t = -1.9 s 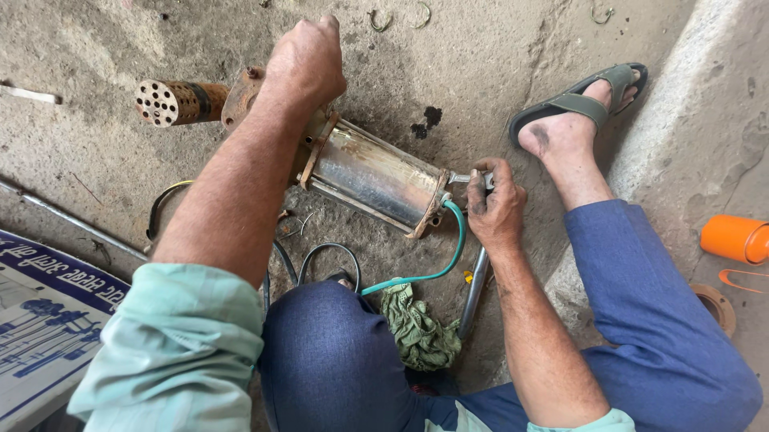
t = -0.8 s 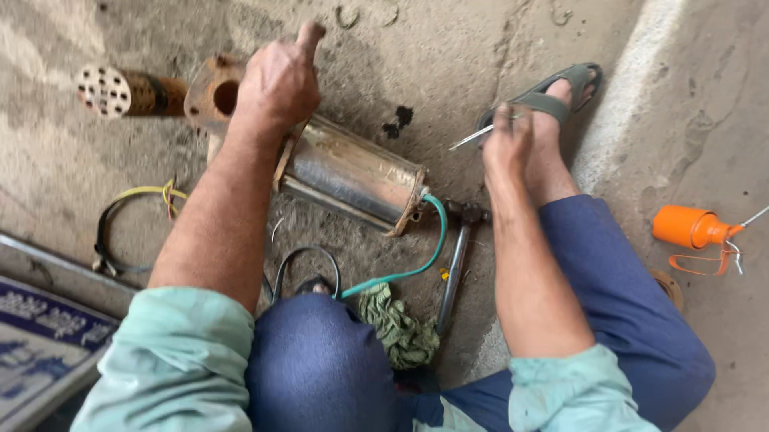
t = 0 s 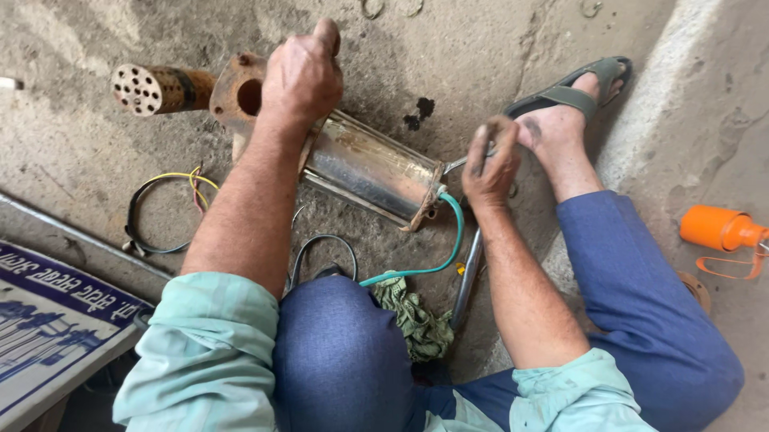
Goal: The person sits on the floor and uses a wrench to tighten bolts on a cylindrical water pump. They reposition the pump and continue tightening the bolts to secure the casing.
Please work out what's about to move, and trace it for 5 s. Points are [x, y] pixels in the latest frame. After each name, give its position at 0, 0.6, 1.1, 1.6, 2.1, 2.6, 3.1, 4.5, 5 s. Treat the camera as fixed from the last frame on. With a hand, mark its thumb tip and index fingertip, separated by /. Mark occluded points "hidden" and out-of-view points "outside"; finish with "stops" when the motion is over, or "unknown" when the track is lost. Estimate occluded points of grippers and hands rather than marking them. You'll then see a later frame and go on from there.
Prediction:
cylindrical steel water pump with rusty housing: [341, 156] [337, 153] [334, 163] [333, 162] [332, 161] [331, 162] [330, 159] [319, 171] [313, 180]
small shiny open-end wrench: [469, 158] [460, 141] [464, 167] [454, 158] [467, 146] [453, 161] [452, 144] [442, 160] [437, 199]
left hand: [325, 53]/[329, 45] [317, 55]/[324, 40] [316, 60]/[321, 49] [316, 61]/[321, 47] [312, 62]/[320, 48] [311, 64]/[320, 49] [313, 52]/[321, 39] [309, 76]/[314, 65] [292, 88]/[297, 75]
right hand: [480, 127]/[485, 120] [468, 103]/[461, 102] [474, 132]/[471, 126] [471, 108]/[461, 98] [481, 97]/[470, 94] [468, 116]/[461, 108] [452, 100]/[439, 95] [440, 91]/[447, 91] [445, 160]/[443, 151]

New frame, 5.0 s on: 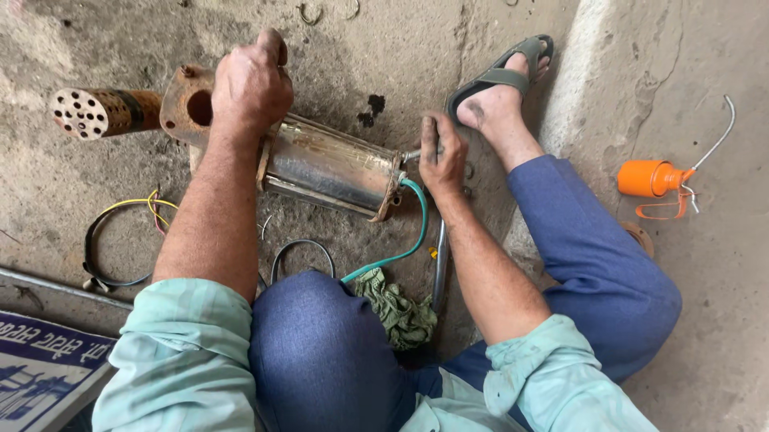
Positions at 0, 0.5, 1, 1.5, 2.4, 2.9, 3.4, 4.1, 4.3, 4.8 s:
cylindrical steel water pump with rusty housing: [300, 156] [302, 156] [300, 157] [297, 146] [298, 149] [297, 107] [309, 55] [298, 40] [297, 40] [297, 50]
small shiny open-end wrench: [421, 152] [420, 150] [413, 149] [411, 123] [410, 181] [424, 101] [409, 160] [392, 225] [388, 230] [402, 169]
dull dark metal wrench: hidden hidden hidden hidden [214, 13] [209, 121] [211, 58] [238, 32] [243, 21] [244, 68]
left hand: [269, 68]/[273, 55] [277, 64]/[278, 54] [275, 57]/[276, 49] [265, 59]/[272, 48] outside [188, 109]/[175, 115] [215, 48]/[205, 48] [240, 27]/[229, 23] [243, 9]/[232, 7] [260, 60]/[253, 55]
right hand: [423, 114]/[419, 109] [426, 117]/[421, 115] [431, 108]/[428, 100] [426, 80]/[415, 79] [391, 172]/[406, 156] [403, 90]/[417, 93] [417, 107]/[414, 112] [382, 213]/[391, 230] [378, 213]/[383, 221] [408, 175]/[412, 172]

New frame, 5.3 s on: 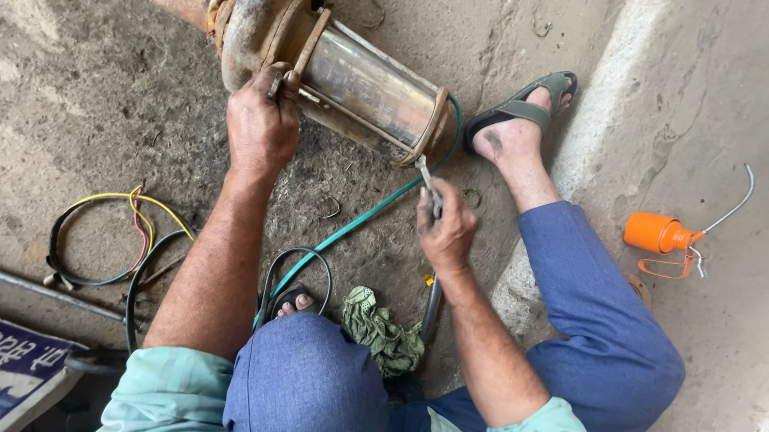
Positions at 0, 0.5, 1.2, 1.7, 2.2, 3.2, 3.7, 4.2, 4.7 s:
small shiny open-end wrench: [430, 186] [446, 141] [422, 187] [414, 188] [430, 182] [422, 192] [426, 183] [436, 184] [414, 190]
dull dark metal wrench: [278, 84] [306, 34] [309, 25] [309, 23] [309, 26] [306, 53] stops
left hand: [293, 73]/[288, 68] [309, 84]/[283, 47] [292, 45]/[270, 59] [292, 47]/[270, 60] [298, 50]/[272, 68] [299, 66]/[285, 70] stops
right hand: [425, 191]/[435, 182] [446, 130]/[444, 139] [413, 194]/[421, 187] [408, 215]/[404, 204] [424, 180]/[422, 178] [410, 202]/[418, 193] [422, 174]/[420, 178] [433, 181]/[436, 178] [405, 199]/[407, 193]

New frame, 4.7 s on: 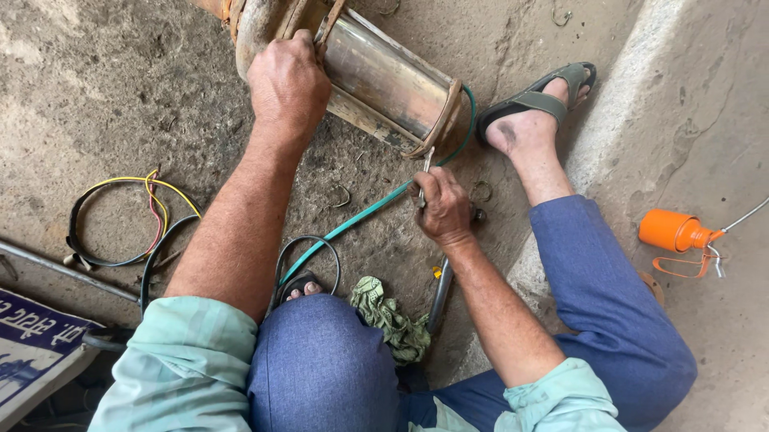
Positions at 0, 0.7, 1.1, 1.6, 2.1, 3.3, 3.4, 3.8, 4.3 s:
small shiny open-end wrench: [425, 175] [435, 176] [459, 133] [441, 179] [456, 149] [460, 142] [459, 135] [465, 161] [424, 190]
right hand: [415, 184]/[418, 178] [428, 181]/[435, 170] [471, 111]/[452, 132] [432, 177]/[437, 169] [464, 133]/[450, 141] [462, 128]/[444, 146] [468, 108]/[450, 134] [474, 148]/[461, 155] [408, 192]/[420, 183]

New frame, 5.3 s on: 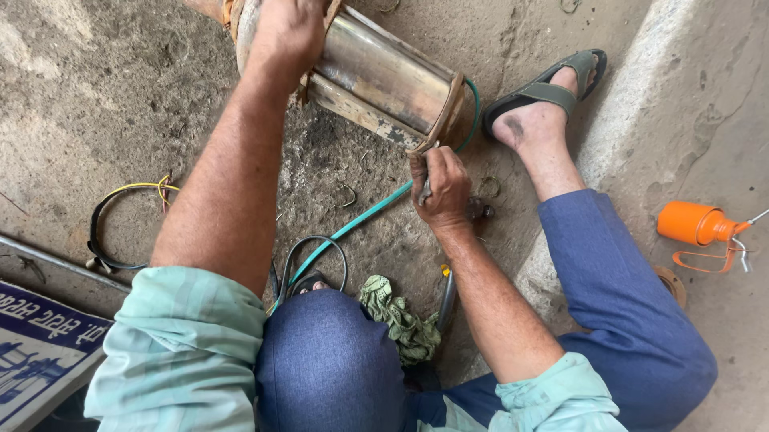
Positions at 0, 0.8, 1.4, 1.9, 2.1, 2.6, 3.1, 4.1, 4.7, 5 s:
cylindrical steel water pump with rusty housing: [351, 62] [344, 76] [339, 80] [341, 77] [342, 80] [342, 90] [345, 86] [345, 81] [345, 63] [338, 59]
small shiny open-end wrench: [429, 178] [471, 152] [432, 191] [436, 180] [462, 149] [443, 178] [434, 180] [434, 167] [474, 114] [468, 106]
dull dark metal wrench: hidden [305, 1] [294, 19] [292, 25] [289, 30] [287, 42] hidden hidden hidden hidden
left hand: outside/[320, 3] outside/[315, 16] [291, 27]/[311, 58] [293, 26]/[305, 64] [293, 32]/[306, 71] [278, 43]/[292, 83] [292, 29]/[308, 63] [291, 39]/[302, 76] [295, 33]/[306, 71] [289, 30]/[302, 69]
right hand: [413, 155]/[426, 164] [475, 115]/[457, 154] [418, 164]/[424, 174] [434, 148]/[426, 144] [462, 117]/[441, 130] [480, 150]/[471, 149] [451, 174]/[441, 167] [453, 150]/[444, 139] [509, 64]/[490, 65] [516, 52]/[490, 63]

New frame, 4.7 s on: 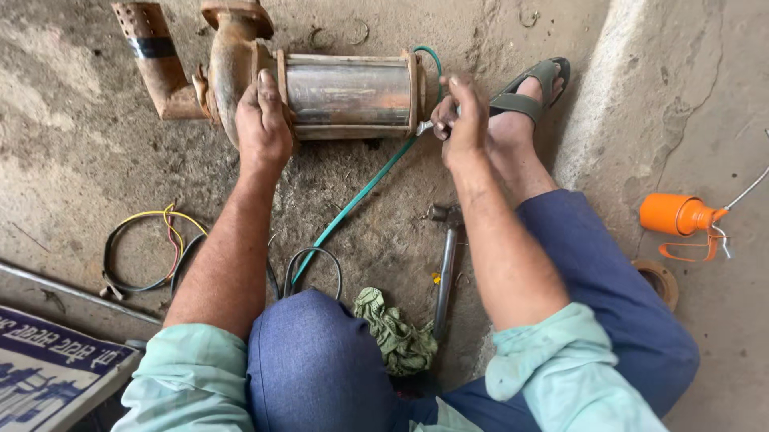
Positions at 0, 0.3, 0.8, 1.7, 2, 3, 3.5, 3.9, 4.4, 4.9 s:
small shiny open-end wrench: [433, 126] [429, 119] [421, 127] [422, 119] [421, 119] [424, 112] [452, 179] [470, 222] [489, 267] hidden
ball-peen hammer with steel handle: [448, 264] [448, 264] [448, 264] [448, 264] [448, 264] [448, 264] [448, 264] [450, 267] [454, 260] [461, 167]
left hand: [266, 74]/[281, 104] [262, 72]/[278, 102] [261, 41]/[279, 75] [254, 35]/[275, 64] [256, 31]/[275, 61] [244, 47]/[270, 65] [234, 39]/[263, 79] [262, 48]/[276, 67] [254, 41]/[276, 63] [264, 55]/[281, 65]
right hand: [455, 80]/[442, 82] [463, 69]/[442, 81] [439, 124]/[429, 119] [441, 126]/[431, 120] [428, 136]/[419, 133] [450, 76]/[428, 81] [454, 80]/[443, 84] [442, 260]/[458, 248] [438, 263]/[449, 258] [444, 190]/[451, 180]

